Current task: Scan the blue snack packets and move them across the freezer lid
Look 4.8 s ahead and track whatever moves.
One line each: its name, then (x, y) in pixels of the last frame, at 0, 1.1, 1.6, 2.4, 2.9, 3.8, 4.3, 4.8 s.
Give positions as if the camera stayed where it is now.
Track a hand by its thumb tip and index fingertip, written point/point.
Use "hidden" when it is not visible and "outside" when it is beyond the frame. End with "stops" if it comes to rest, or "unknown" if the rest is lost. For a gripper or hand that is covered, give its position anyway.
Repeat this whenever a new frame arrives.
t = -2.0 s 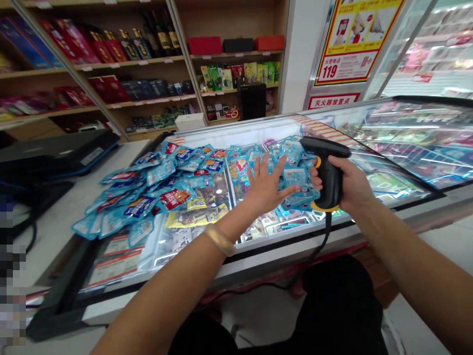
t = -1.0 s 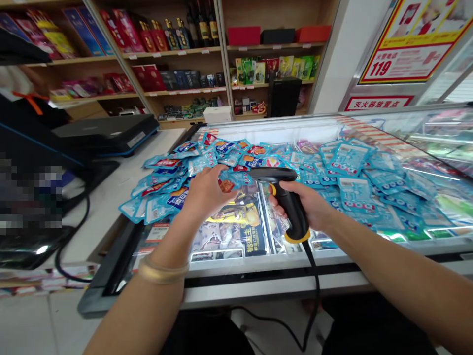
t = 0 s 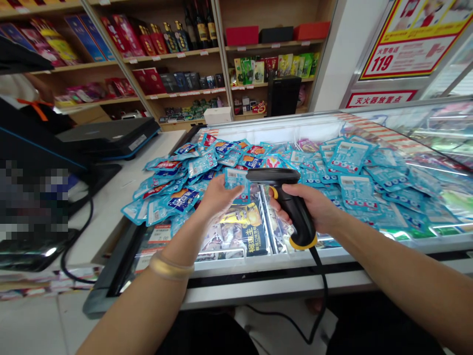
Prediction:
black and yellow barcode scanner: (291, 203) (320, 189) (450, 193) (414, 187) (281, 194) (289, 194) (288, 197) (288, 200)
blue snack packet: (237, 182) (260, 176) (353, 151) (339, 162) stops
left hand: (245, 187)/(243, 183) (268, 180)/(265, 171) (368, 186)/(370, 156) (339, 184)/(334, 156) (227, 180)/(227, 174) (228, 176)/(237, 176) (237, 186)/(229, 164) (239, 187)/(237, 184)
right hand: (280, 188)/(273, 196) (313, 173)/(301, 181) (447, 172)/(425, 179) (404, 169)/(387, 174) (272, 179)/(267, 187) (281, 178)/(274, 186) (280, 181)/(272, 189) (279, 184)/(271, 193)

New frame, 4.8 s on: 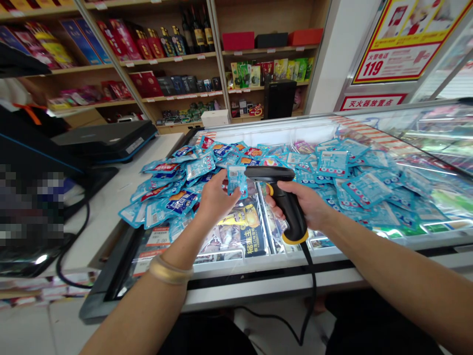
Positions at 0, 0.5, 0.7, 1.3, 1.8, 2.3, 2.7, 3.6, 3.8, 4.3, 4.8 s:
black and yellow barcode scanner: (285, 200) (288, 199) (305, 188) (461, 192) (437, 195) (402, 182) (270, 190) (275, 196) (276, 196) (276, 198) (273, 199)
blue snack packet: (237, 181) (239, 178) (251, 168) (374, 168) (363, 177) (330, 166) stops
blue snack packet: hidden hidden hidden hidden hidden hidden (207, 163) (223, 171) (220, 174) (223, 179) (226, 182)
left hand: (237, 189)/(235, 185) (239, 186)/(237, 180) (253, 177)/(252, 167) (373, 180)/(374, 151) (373, 187)/(371, 169) (295, 180)/(295, 162) (213, 171)/(206, 156) (214, 169)/(224, 167) (219, 169)/(223, 175) (228, 186)/(221, 163) (229, 189)/(233, 181)
right hand: (276, 185)/(269, 194) (278, 183)/(271, 190) (299, 173)/(289, 180) (457, 172)/(434, 178) (433, 178)/(418, 182) (397, 163)/(381, 169) (260, 175)/(257, 183) (267, 182)/(261, 189) (269, 181)/(263, 187) (267, 182)/(263, 188) (264, 184)/(260, 194)

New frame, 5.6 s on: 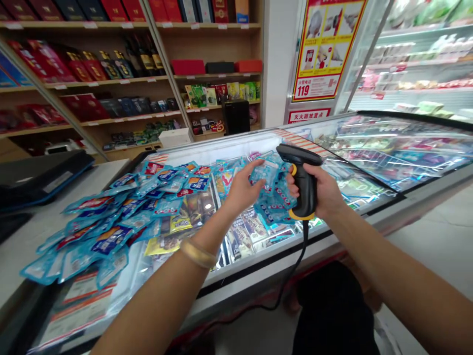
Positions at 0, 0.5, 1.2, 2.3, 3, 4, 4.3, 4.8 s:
black and yellow barcode scanner: (304, 178) (312, 185) (238, 195) (222, 217) (222, 216) (322, 185) (319, 188) (312, 177)
blue snack packet: (263, 176) (284, 184) (278, 189) (278, 189) (278, 189) hidden hidden hidden
blue snack packet: hidden hidden (173, 199) (177, 210) (179, 208) (279, 171) (285, 177) (279, 171)
left hand: (263, 181)/(264, 161) (287, 195)/(280, 173) (181, 201)/(174, 190) (186, 212)/(181, 210) (192, 209)/(188, 203) (280, 177)/(267, 158) (297, 210)/(287, 177) (293, 198)/(282, 168)
right hand: (300, 166)/(292, 171) (308, 172)/(302, 178) (229, 181)/(226, 188) (212, 203)/(209, 212) (212, 203)/(209, 212) (317, 172)/(309, 177) (315, 176)/(309, 182) (308, 166)/(301, 171)

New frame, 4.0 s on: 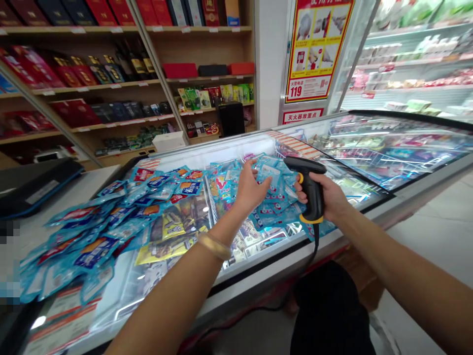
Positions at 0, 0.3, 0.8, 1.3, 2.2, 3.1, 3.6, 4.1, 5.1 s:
black and yellow barcode scanner: (311, 187) (308, 191) (302, 180) (261, 188) (208, 224) (212, 216) (209, 218) (207, 227) (317, 192)
blue snack packet: (267, 176) (274, 181) (268, 174) (263, 178) (253, 184) (253, 184) (253, 184) (253, 184) hidden
blue snack packet: hidden hidden hidden hidden (155, 220) (141, 220) (167, 215) (169, 216) (268, 179)
left hand: (271, 180)/(258, 162) (289, 213)/(278, 180) (285, 201)/(273, 171) (196, 197)/(190, 180) (152, 235)/(149, 232) (132, 208)/(145, 206) (174, 221)/(165, 210) (175, 222)/(172, 219) (294, 202)/(292, 187)
right hand: (305, 175)/(299, 179) (304, 179)/(299, 184) (298, 169)/(292, 174) (255, 176)/(250, 181) (199, 210)/(195, 219) (203, 203)/(199, 211) (200, 207)/(197, 214) (195, 214)/(195, 223) (314, 177)/(309, 182)

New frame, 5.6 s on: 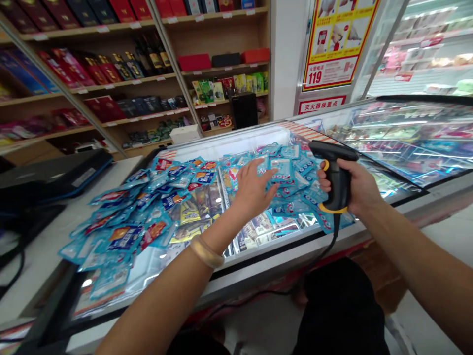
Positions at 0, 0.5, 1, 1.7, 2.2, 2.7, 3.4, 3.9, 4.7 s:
black and yellow barcode scanner: (336, 175) (225, 198) (225, 210) (222, 212) (224, 211) (311, 171) (327, 179) (239, 199) (228, 210)
blue snack packet: hidden (165, 201) (165, 214) (184, 205) (183, 203) (228, 189) (288, 171) (274, 174) (274, 174)
blue snack packet: hidden hidden hidden hidden hidden hidden hidden (162, 213) (181, 205)
left hand: (274, 185)/(277, 173) (176, 205)/(174, 202) (175, 224)/(169, 208) (181, 186)/(189, 195) (176, 189)/(190, 192) unknown
right hand: (331, 162)/(324, 166) (216, 185)/(214, 193) (215, 197)/(212, 204) (212, 199)/(210, 207) (213, 198)/(211, 207) (307, 158)/(298, 164) (323, 165)/(317, 170) (229, 185)/(226, 193) (218, 198)/(214, 205)

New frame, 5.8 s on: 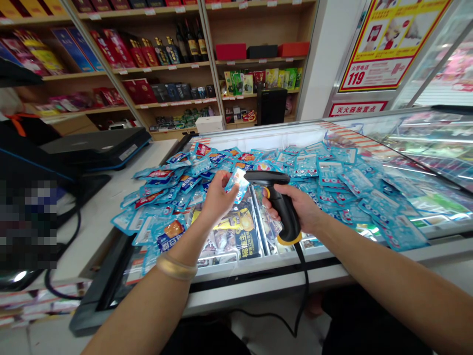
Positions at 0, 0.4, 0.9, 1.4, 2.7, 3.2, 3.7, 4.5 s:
black and yellow barcode scanner: (281, 203) (305, 190) (409, 180) (398, 178) (283, 200) (282, 203) (280, 205) (391, 170)
blue snack packet: (238, 184) (254, 173) (347, 157) (329, 172) (329, 172) (329, 172) (329, 172) hidden
left hand: (238, 184)/(233, 182) (254, 174)/(246, 159) (344, 166)/(337, 150) (315, 168)/(313, 155) (223, 191)/(223, 194) (230, 192)/(228, 197) (232, 192)/(230, 196) unknown
right hand: (273, 187)/(267, 196) (301, 174)/(291, 182) (406, 164)/(394, 168) (396, 162)/(382, 167) (275, 184)/(269, 191) (273, 187)/(267, 195) (271, 189)/(266, 198) (389, 154)/(374, 159)

